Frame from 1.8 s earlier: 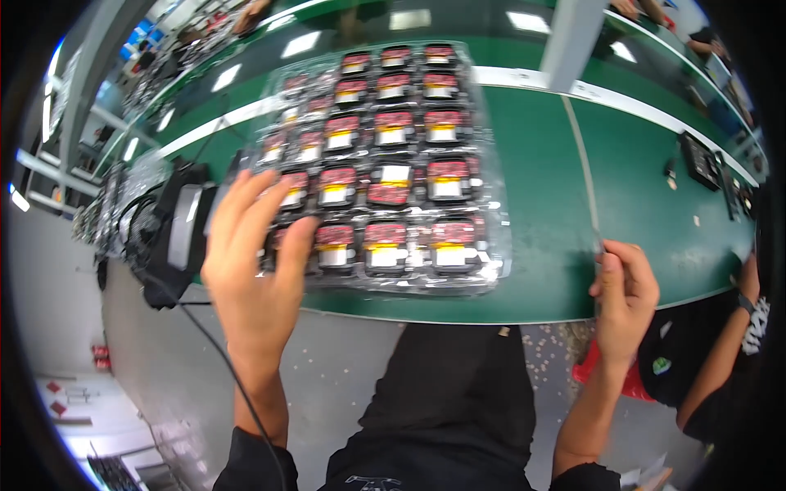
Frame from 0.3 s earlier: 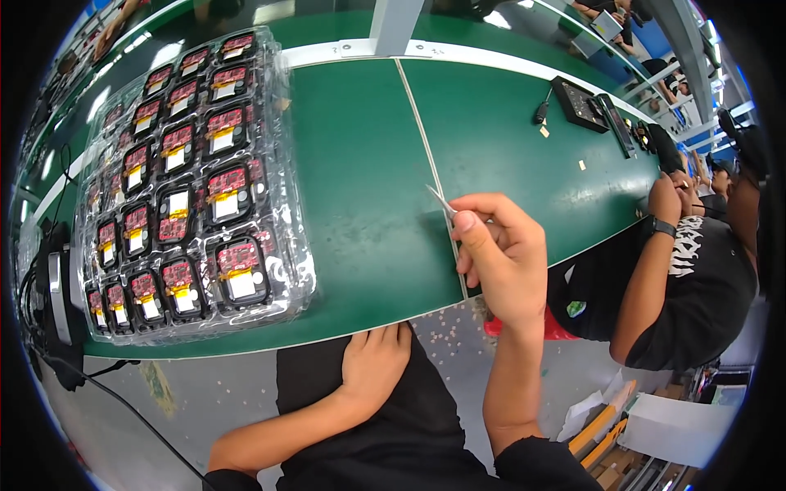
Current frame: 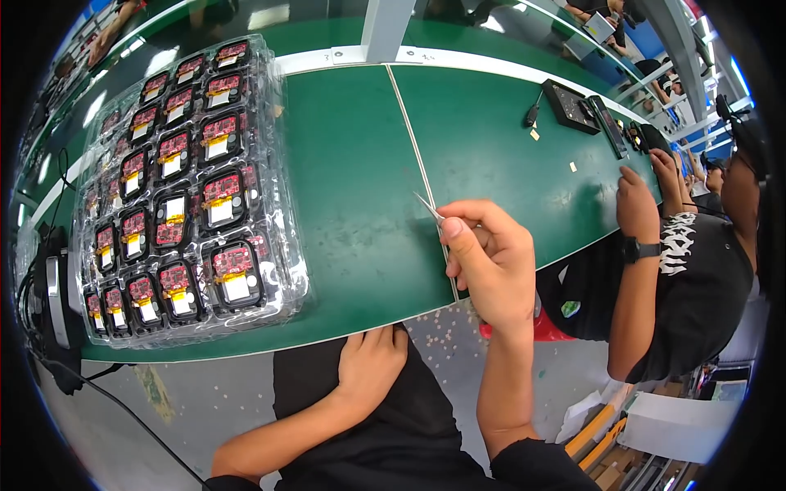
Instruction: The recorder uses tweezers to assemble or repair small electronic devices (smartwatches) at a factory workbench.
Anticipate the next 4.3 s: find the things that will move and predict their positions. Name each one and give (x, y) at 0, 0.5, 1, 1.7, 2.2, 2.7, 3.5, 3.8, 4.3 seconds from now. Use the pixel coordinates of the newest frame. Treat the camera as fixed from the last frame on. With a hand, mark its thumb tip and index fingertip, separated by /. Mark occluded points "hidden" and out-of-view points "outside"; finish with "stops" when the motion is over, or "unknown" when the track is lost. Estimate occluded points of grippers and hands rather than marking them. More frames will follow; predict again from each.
metal tweezers: (436, 215) (461, 246) (560, 198) (406, 402) (388, 371) (385, 367) stops
open black smartwatch with red board: hidden (565, 179) (552, 183) (337, 390) (321, 397) (315, 396) (319, 401) (320, 397) (319, 392)
left hand: (389, 343)/(387, 342) (426, 358)/(445, 346) (426, 365)/(440, 354) (359, 422)/(356, 337) (360, 436)/(339, 356) (351, 427)/(337, 345) (366, 425)/(335, 356) (369, 417)/(335, 355) (368, 414)/(334, 350)
right hand: (446, 219)/(440, 213) (442, 248)/(444, 216) (542, 191)/(555, 185) (363, 421)/(383, 365) (386, 371)/(387, 363) (394, 367)/(385, 361) (378, 374)/(382, 366) stops

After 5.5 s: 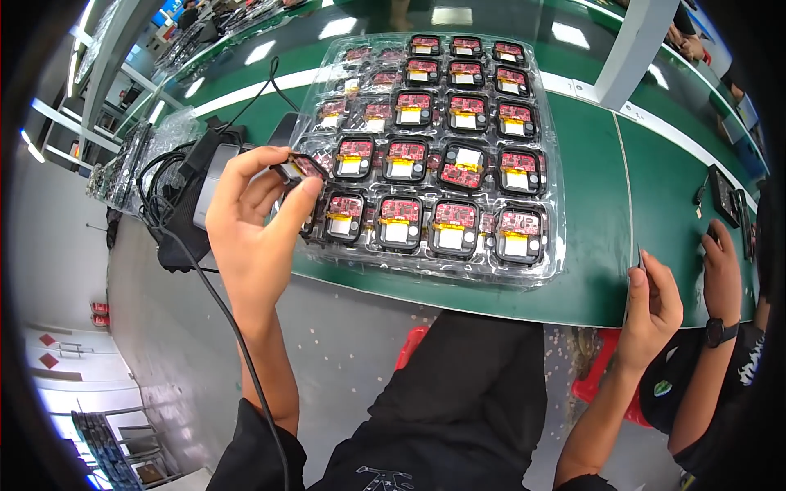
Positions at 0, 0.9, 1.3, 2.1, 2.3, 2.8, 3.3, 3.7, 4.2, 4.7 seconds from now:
metal tweezers: (642, 265) (634, 268) (632, 267) (630, 265) (631, 265) (641, 265) (672, 261) (641, 297) (572, 354) (550, 345)
open black smartwatch with red board: (305, 171) (312, 156) (311, 158) (314, 159) (318, 161) (313, 159) (326, 157) stops
open black smartwatch with red board: hidden (694, 232) (694, 232) (694, 232) (694, 232) (694, 232) (665, 236) (601, 281) (542, 348) (540, 351)
left hand: (314, 186)/(285, 148) (300, 177)/(306, 158) (308, 176)/(311, 156) (304, 173)/(314, 138) (310, 176)/(319, 143) (297, 175)/(308, 142) (505, 392)/(521, 394) (545, 371)/(555, 343) (535, 401)/(524, 311) (538, 401)/(528, 317)
right hand: (635, 269)/(641, 253) (629, 272)/(636, 257) (627, 272)/(634, 257) (627, 270)/(633, 257) (626, 271)/(633, 258) (646, 271)/(649, 256) (664, 253)/(671, 244) (595, 316)/(614, 282) (549, 357)/(574, 332) (562, 354)/(567, 340)

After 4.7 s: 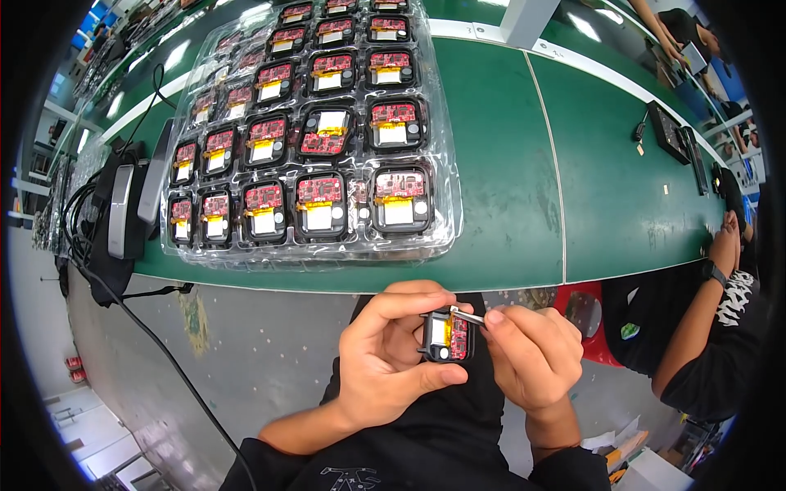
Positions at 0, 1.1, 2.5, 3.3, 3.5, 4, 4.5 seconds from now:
metal tweezers: (475, 319) (478, 323) (464, 329) (573, 195) (573, 197) (566, 199) (563, 197)
open black smartwatch with red board: (448, 336) (451, 340) (442, 344) (216, 108) (237, 92) (239, 100) (243, 99)
left hand: (464, 389)/(434, 294) (463, 380)/(448, 301) (457, 389)/(433, 289) (232, 107)/(212, 92) (226, 108)/(234, 90) (223, 118)/(234, 96) (232, 112)/(233, 93)
right hand: (493, 325)/(492, 312) (490, 326)/(492, 317) (485, 338)/(478, 325) (573, 206)/(574, 192) (573, 209)/(573, 193) (565, 211)/(567, 197) (564, 211)/(567, 196)

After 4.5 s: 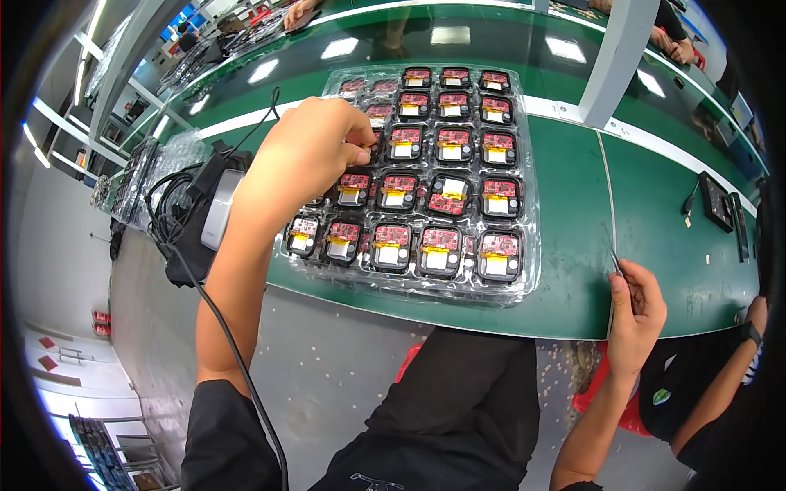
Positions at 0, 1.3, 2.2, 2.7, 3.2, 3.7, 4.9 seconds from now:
metal tweezers: (617, 265) (618, 266) (609, 249) (608, 264) (610, 272) (610, 276) (624, 281)
left hand: (359, 153)/(360, 137) (358, 151)/(363, 139) (424, 185)/(414, 142) (429, 191)/(417, 150) (453, 214)/(455, 179) (446, 218)/(451, 196) (440, 222)/(449, 205)
right hand: (615, 277)/(619, 264) (616, 274)/(619, 263) (609, 258)/(612, 246) (603, 267)/(607, 256) (607, 270)/(612, 259) (604, 271)/(610, 260) (616, 277)/(621, 265)

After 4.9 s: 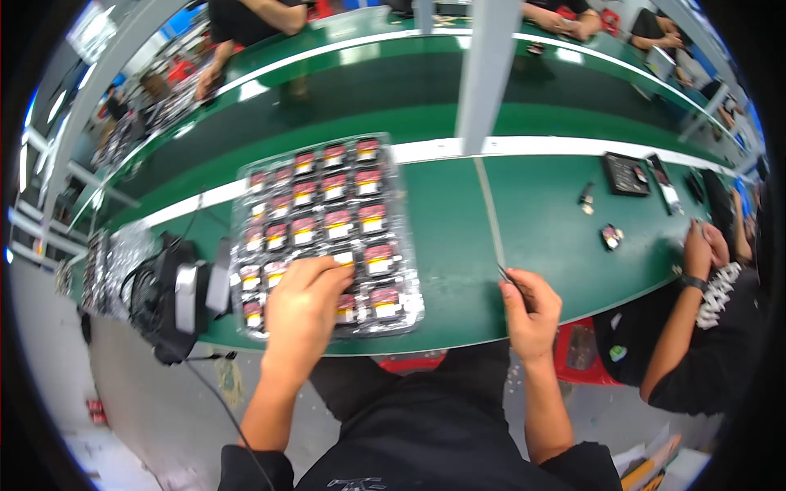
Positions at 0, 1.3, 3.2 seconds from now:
metal tweezers: (513, 284) (476, 392) (443, 359)
open black smartwatch with red board: (610, 237) (429, 378) (418, 364)
left hand: (338, 285)/(340, 273) (395, 364)/(426, 341) (418, 389)/(404, 336)
right hand: (505, 282)/(508, 271) (445, 386)/(434, 354) (443, 361)/(448, 351)

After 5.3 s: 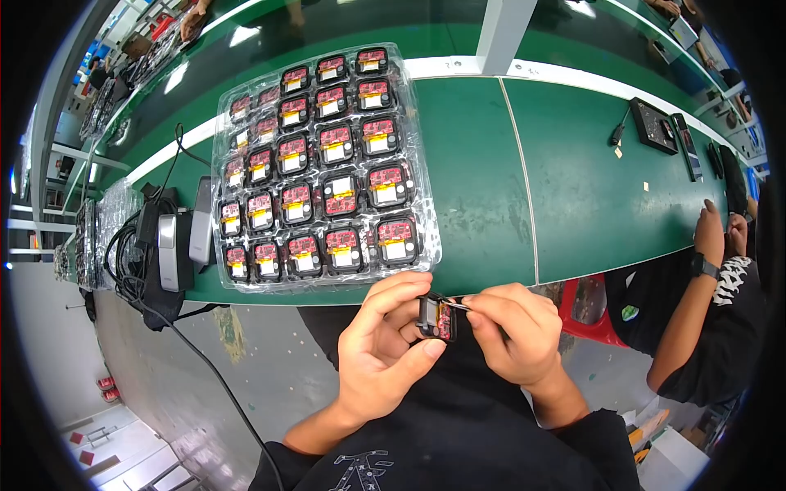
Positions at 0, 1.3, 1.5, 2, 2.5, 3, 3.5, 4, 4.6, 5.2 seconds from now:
metal tweezers: (461, 306) (457, 305) (458, 304) (457, 302) (581, 250) (637, 220) (636, 221) stops
open black smartwatch with red board: (437, 318) (443, 318) (445, 318) (444, 314) (303, 309) (222, 185) (234, 175) stops
left hand: (439, 345)/(423, 281) (446, 343)/(424, 284) (449, 342)/(428, 285) (449, 342)/(429, 278) (306, 342)/(262, 266) (227, 199)/(214, 189) (230, 191)/(229, 176) (240, 185)/(234, 171) (229, 187)/(227, 165) (228, 190)/(231, 167)
right hand: (470, 310)/(471, 299) (472, 312)/(472, 298) (469, 312)/(471, 299) (470, 313)/(472, 298) (606, 208)/(617, 196) (631, 206)/(641, 204) (633, 209)/(642, 205) stops

